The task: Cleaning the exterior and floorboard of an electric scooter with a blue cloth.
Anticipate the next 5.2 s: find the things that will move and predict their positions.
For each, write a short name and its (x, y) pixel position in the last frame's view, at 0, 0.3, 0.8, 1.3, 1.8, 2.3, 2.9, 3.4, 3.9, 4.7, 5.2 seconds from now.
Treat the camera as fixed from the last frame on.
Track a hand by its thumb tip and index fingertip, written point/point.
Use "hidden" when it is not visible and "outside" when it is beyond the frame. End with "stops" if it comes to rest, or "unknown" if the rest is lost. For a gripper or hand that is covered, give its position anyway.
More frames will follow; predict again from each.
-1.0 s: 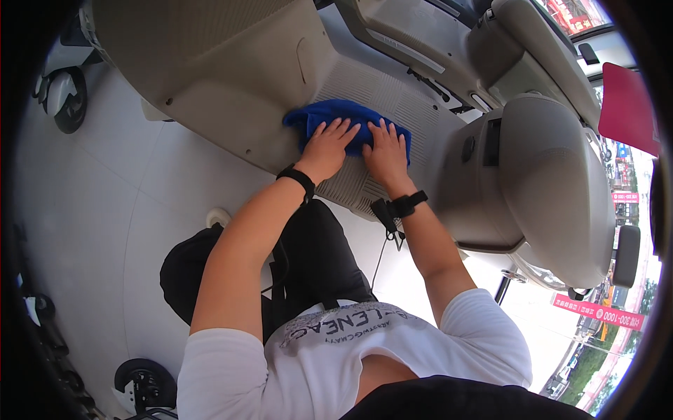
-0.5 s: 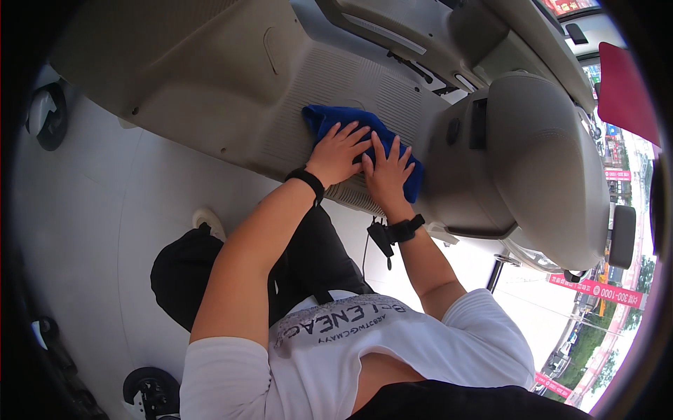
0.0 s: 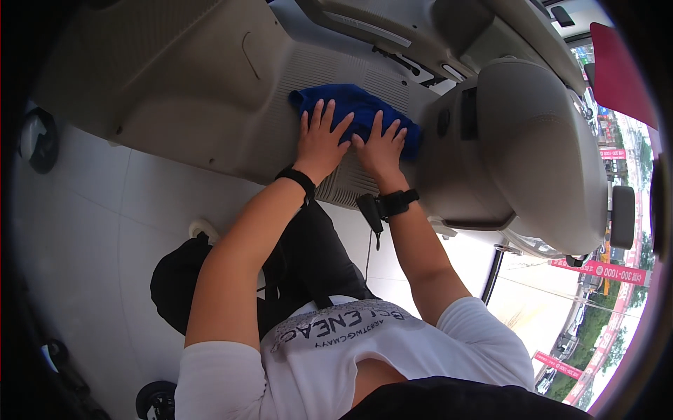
blue cloth: (357, 112) (358, 101) (369, 87) (357, 88) (322, 92) (320, 80) (331, 83) (337, 68) (330, 70) (333, 146) (368, 62)
left hand: (348, 143)/(351, 113) (352, 128)/(357, 104) (366, 118)/(366, 93) (347, 118)/(349, 97) (323, 128)/(309, 102) (316, 110)/(305, 86) (325, 107)/(316, 86) (326, 75)/(318, 54) (320, 95)/(310, 71) (301, 135)/(301, 120) outside
right hand: (357, 132)/(380, 110) (370, 97)/(395, 92) (385, 74)/(399, 68) (356, 95)/(379, 76) (317, 109)/(334, 79) (317, 94)/(330, 67) (328, 99)/(354, 76) (339, 100)/(345, 76) (338, 106)/(343, 79) (378, 143)/(377, 133) (472, 83)/(478, 66)

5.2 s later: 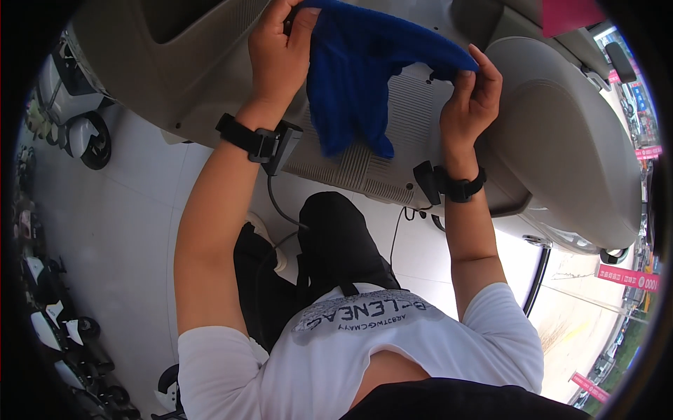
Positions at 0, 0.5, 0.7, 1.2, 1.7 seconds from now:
blue cloth: (363, 63) (345, 135) (338, 134) (345, 104) (347, 145)
left hand: (317, 12)/(323, 0) (306, 115)/(308, 123) (308, 141)/(293, 140) (245, 84)/(245, 78) (267, 137)/(279, 111)
right hand: (461, 67)/(463, 51) (415, 105)/(415, 95) (377, 138)/(392, 127) (446, 99)/(443, 98) (448, 119)/(455, 100)

